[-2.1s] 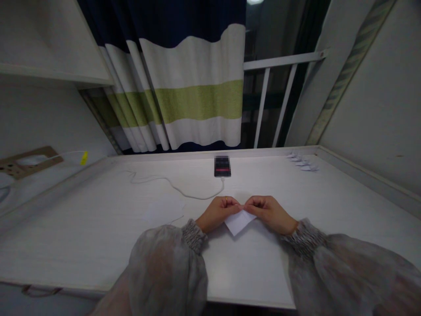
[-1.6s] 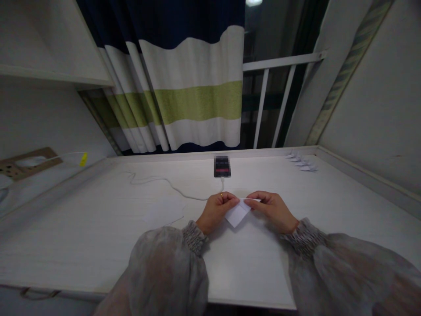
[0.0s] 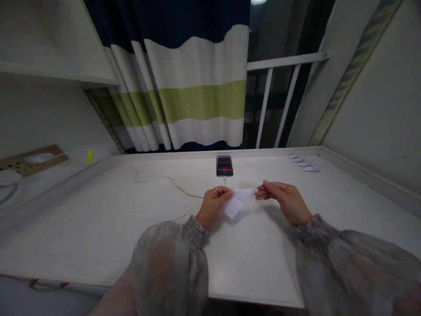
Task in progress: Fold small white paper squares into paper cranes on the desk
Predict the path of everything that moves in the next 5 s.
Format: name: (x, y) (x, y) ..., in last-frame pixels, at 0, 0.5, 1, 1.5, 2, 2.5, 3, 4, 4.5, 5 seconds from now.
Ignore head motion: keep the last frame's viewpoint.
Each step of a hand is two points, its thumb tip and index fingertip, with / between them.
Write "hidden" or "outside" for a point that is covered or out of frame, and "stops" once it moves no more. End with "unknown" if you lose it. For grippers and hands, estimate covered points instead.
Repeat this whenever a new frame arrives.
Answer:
white origami paper: (236, 203) (242, 211) (241, 219) (232, 207) (241, 217) (250, 199) (247, 194) (243, 211) stops
left hand: (236, 193)/(232, 196) (246, 200)/(243, 201) (247, 204)/(244, 206) (236, 198)/(234, 200) (243, 203)/(241, 206) (235, 192)/(232, 194) (241, 196)/(242, 200) (241, 205)/(240, 204) (238, 213)/(238, 213) (239, 214)/(237, 214)
right hand: (262, 183)/(257, 190) (247, 200)/(250, 205) (247, 204)/(248, 210) (263, 187)/(263, 193) (247, 201)/(250, 204) (259, 189)/(261, 194) (241, 218)/(243, 220) (247, 203)/(252, 206) (249, 207)/(246, 208) (250, 214)/(242, 213)

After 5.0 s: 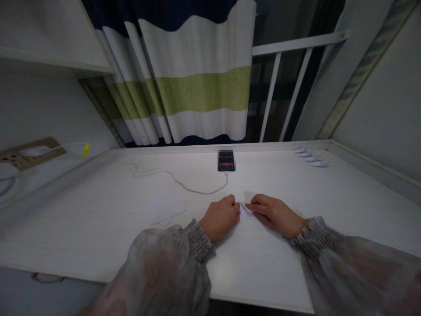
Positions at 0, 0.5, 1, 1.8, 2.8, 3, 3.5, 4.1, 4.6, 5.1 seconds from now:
left hand: (240, 211)/(238, 211) (240, 211)/(237, 211) (240, 210)/(236, 211) (243, 210)/(239, 211) (246, 218)/(240, 211) (246, 218)/(241, 210) (246, 220)/(247, 209) stops
right hand: (252, 211)/(243, 210) (249, 215)/(242, 212) (252, 217)/(242, 211) (255, 221)/(240, 214) (261, 215)/(245, 207) (262, 216)/(250, 214) (265, 218)/(254, 220) (265, 222)/(251, 219) (267, 224)/(254, 222) (267, 225)/(256, 223)

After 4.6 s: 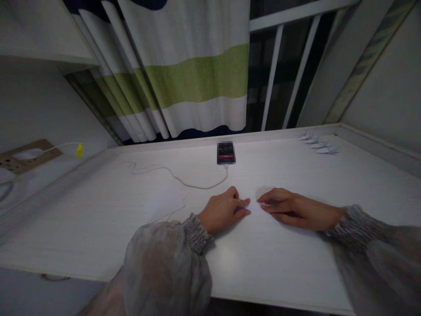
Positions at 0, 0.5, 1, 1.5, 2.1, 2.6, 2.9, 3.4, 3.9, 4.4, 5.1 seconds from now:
white origami paper: (255, 207) (256, 207) (256, 208) (253, 205) (254, 203) (252, 205) (251, 203) (255, 203) (247, 203) stops
left hand: (250, 213)/(251, 203) (252, 213)/(252, 202) (253, 212)/(246, 203) (253, 213)/(247, 201) (256, 216)/(243, 201) (256, 215)/(243, 203) (257, 215)/(243, 201) (256, 216)/(243, 201) (249, 208)/(249, 197) (249, 206)/(245, 200) (248, 209)/(242, 200)
right hand: (275, 216)/(260, 215) (275, 217)/(262, 216) (273, 222)/(255, 211) (274, 223)/(259, 213) (277, 214)/(269, 213) (260, 222)/(244, 199) (270, 224)/(254, 204) (283, 214)/(270, 210) (254, 207)/(246, 206) (252, 203)/(244, 198) (252, 202)/(248, 200)

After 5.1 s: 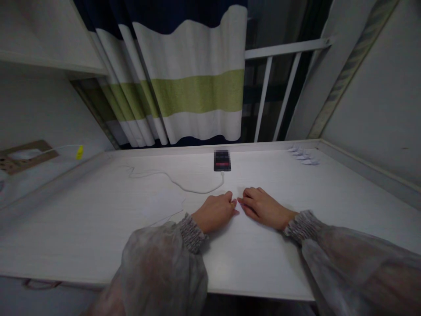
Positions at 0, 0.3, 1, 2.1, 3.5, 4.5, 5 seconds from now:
white origami paper: (237, 207) (236, 208) (232, 208) (239, 203) (226, 189) (230, 185) (232, 189)
left hand: (239, 213)/(234, 205) (235, 223)/(232, 207) (227, 219)/(217, 219) (244, 215)/(241, 197) (229, 185)/(219, 178) (235, 188)/(230, 186) (234, 189)/(231, 186)
right hand: (243, 207)/(239, 205) (243, 207)/(239, 204) (244, 208)/(239, 205) (247, 202)/(249, 202) (229, 188)/(233, 194) (234, 195)/(226, 187) (235, 194)/(229, 184)

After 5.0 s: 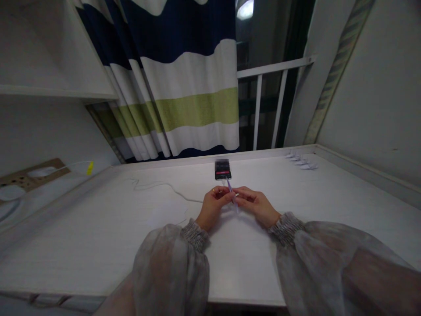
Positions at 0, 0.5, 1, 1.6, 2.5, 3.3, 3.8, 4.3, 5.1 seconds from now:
white origami paper: (232, 195) (235, 192) (236, 199) (239, 203) (234, 201) (235, 208) (234, 208) (236, 205) (238, 205)
left hand: (234, 195)/(231, 192) (237, 198)/(229, 186) (235, 192)/(236, 193) (237, 194)/(239, 196) (234, 194)/(231, 193) (235, 196)/(233, 198) (234, 196)/(232, 198) (240, 202)/(229, 195) (244, 212)/(230, 197)
right hand: (235, 200)/(228, 191) (237, 199)/(231, 191) (239, 200)/(232, 195) (244, 202)/(232, 198) (241, 196)/(233, 189) (235, 198)/(238, 201) (234, 198)/(236, 202) (235, 195)/(237, 198) (236, 193)/(239, 197)

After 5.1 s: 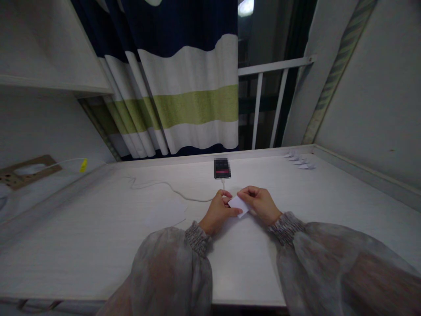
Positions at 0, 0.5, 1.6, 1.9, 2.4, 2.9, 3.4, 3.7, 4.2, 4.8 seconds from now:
white origami paper: (239, 205) (235, 199) (236, 201) (238, 206) (242, 209) (243, 210) (243, 216) (242, 215) (239, 216) (238, 213)
left hand: (245, 212)/(230, 198) (241, 203)/(226, 193) (236, 197)/(230, 193) (236, 200)/(231, 198) (238, 214)/(240, 210) (240, 217)/(240, 215) (239, 216)/(241, 216) (238, 214)/(242, 216) (239, 211)/(239, 215) (238, 218)/(237, 211)
right hand: (237, 194)/(240, 197) (238, 193)/(240, 198) (243, 197)/(243, 201) (241, 196)/(242, 201) (242, 200)/(240, 203) (244, 203)/(240, 202) (247, 220)/(237, 219) (247, 219)/(238, 217) (248, 219)/(239, 223) (249, 220)/(243, 226)

